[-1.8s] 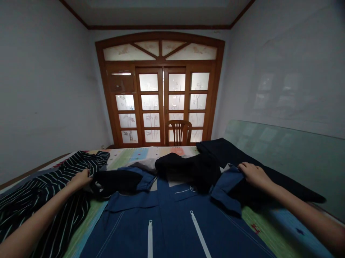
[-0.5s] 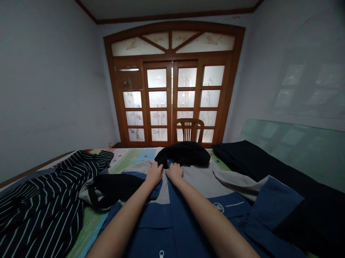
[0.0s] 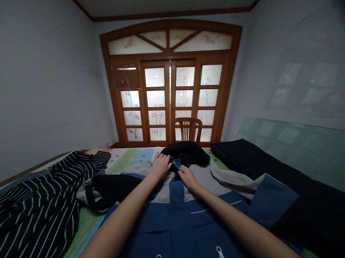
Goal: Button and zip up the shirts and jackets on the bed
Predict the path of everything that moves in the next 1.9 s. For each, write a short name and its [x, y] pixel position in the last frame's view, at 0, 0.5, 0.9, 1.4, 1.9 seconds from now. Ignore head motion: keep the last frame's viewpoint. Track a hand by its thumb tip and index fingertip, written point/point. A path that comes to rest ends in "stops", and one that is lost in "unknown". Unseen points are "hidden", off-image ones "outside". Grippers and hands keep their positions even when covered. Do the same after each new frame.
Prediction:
blue and grey hooded jacket: [177, 208] [178, 208] [179, 214] [178, 213] [178, 218]
left hand: [171, 164]/[171, 157] [177, 171]/[173, 172] [179, 178]/[170, 181] [172, 175]/[169, 178] [169, 156]/[169, 161]
right hand: [179, 170]/[176, 175] [180, 172]/[179, 173] [178, 177]/[176, 180] [180, 172]/[183, 177] [167, 179]/[171, 181]

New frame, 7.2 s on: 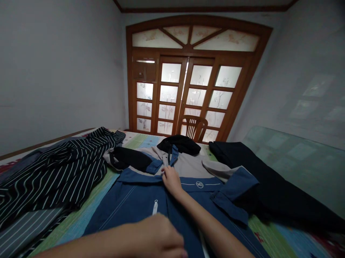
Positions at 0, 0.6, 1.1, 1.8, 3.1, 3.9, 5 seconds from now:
blue and grey hooded jacket: [168, 192] [174, 184] [173, 184] [172, 182] [174, 189] [171, 188] [173, 184]
right hand: [165, 174]/[162, 173] [174, 165]/[173, 166] [175, 164]/[172, 162] [175, 154]/[174, 157] [176, 151]/[172, 155] [169, 154]/[169, 154] [173, 168]/[172, 173]

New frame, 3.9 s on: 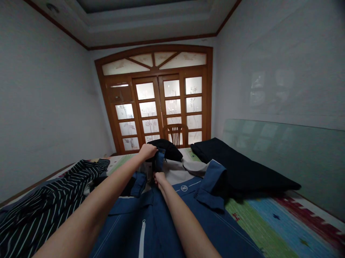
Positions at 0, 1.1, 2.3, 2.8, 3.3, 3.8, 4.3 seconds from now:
left hand: [157, 151]/[154, 152] [158, 170]/[157, 174] [160, 174]/[153, 181] [159, 174]/[152, 180] [158, 174]/[152, 181] [158, 175]/[152, 182] [164, 174]/[163, 180]
right hand: [152, 169]/[153, 169] [158, 181]/[157, 186] [157, 191]/[158, 198] [160, 204]/[162, 213] [163, 210]/[164, 220] [163, 215]/[165, 227] [180, 226]/[180, 234]

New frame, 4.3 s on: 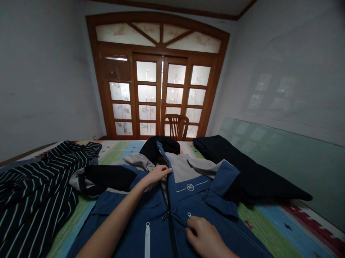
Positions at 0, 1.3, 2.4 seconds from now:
right hand: [189, 231]/[188, 238] [177, 222]/[179, 230] [173, 213]/[170, 214]

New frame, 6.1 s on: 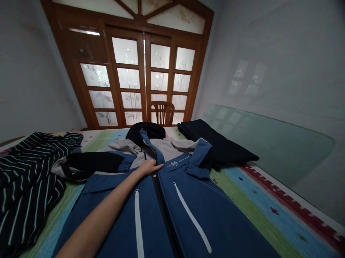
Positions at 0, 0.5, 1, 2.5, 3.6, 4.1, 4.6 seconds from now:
blue and grey hooded jacket: [156, 179] [155, 178] [154, 177] [152, 171] hidden hidden [3, 170]
left hand: [163, 165]/[155, 170] [159, 161]/[152, 167] [113, 163]/[109, 168] [155, 169]/[152, 156] unknown

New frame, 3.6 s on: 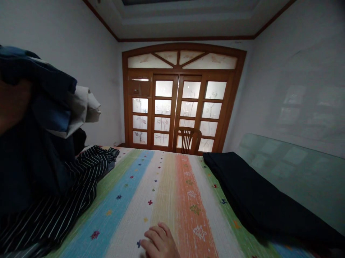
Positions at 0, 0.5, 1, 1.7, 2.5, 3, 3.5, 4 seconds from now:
dark navy jacket with zip pockets: [259, 197] [259, 197] [259, 197] [259, 196] [242, 221] [163, 225] [161, 222] [199, 221]

